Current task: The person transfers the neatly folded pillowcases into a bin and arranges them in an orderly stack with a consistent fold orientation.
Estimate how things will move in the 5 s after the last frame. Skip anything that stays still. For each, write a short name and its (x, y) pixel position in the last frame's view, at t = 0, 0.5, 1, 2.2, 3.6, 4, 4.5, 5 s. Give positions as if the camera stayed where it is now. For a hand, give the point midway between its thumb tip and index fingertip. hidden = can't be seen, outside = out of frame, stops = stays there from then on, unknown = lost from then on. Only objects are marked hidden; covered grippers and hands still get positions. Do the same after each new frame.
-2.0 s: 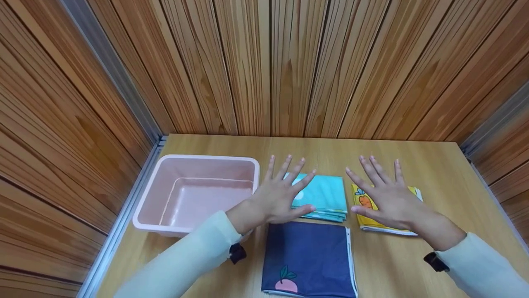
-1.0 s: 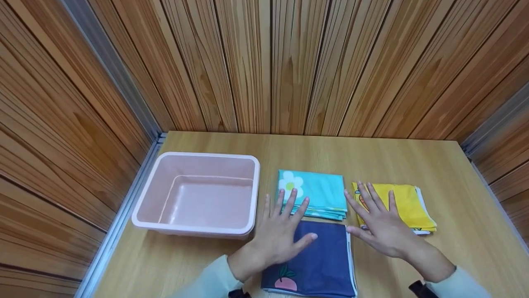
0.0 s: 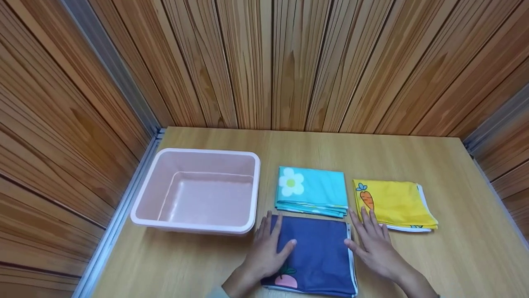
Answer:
left hand: (292, 226) (283, 228) (282, 230) (280, 229) (284, 221) (281, 218) (293, 233) (292, 235)
right hand: (350, 224) (353, 226) (352, 230) (348, 238) (355, 232) (349, 229) (335, 240) (338, 244)

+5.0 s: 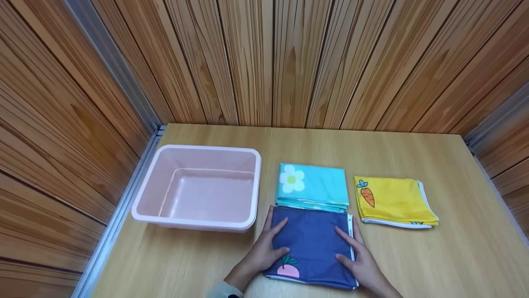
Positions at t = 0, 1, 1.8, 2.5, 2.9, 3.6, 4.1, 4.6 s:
navy folded pillowcase with peach print: (312, 247) (314, 245) (321, 233) (326, 226) (329, 220) (331, 208) (331, 198) (326, 194)
left hand: (293, 231) (291, 225) (295, 213) (298, 204) (299, 200) unknown
right hand: (339, 241) (343, 234) (352, 221) (359, 212) (363, 208) (367, 194) (368, 184) (363, 179)

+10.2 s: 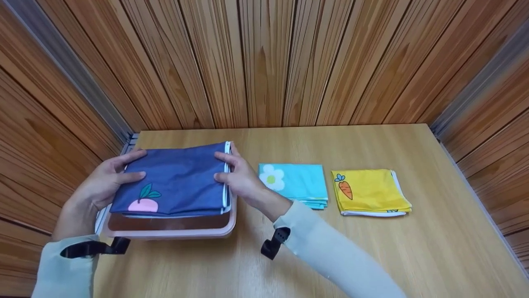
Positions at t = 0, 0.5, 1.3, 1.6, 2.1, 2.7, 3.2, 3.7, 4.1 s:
navy folded pillowcase with peach print: (174, 180) (169, 191) (188, 204) stops
left hand: (150, 160) (148, 169) (149, 167) (154, 166) (169, 161) (202, 167) (223, 166) (244, 149) (261, 136)
right hand: (218, 164) (213, 176) (214, 177) (219, 175) (219, 173) (238, 174) (257, 169) (281, 155) (296, 145)

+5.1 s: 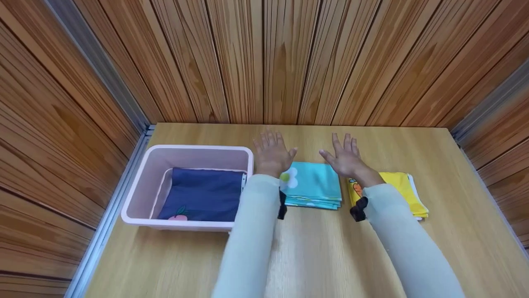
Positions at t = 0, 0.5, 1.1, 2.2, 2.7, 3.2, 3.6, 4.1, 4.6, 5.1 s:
left hand: (292, 140) (297, 163) (297, 175) (288, 170) (278, 170) (281, 173) (279, 173) (278, 169) (291, 171) (294, 177)
right hand: (331, 143) (331, 156) (322, 174) (336, 170) (342, 171) (342, 173) (341, 171) (337, 173) (326, 177) (326, 182)

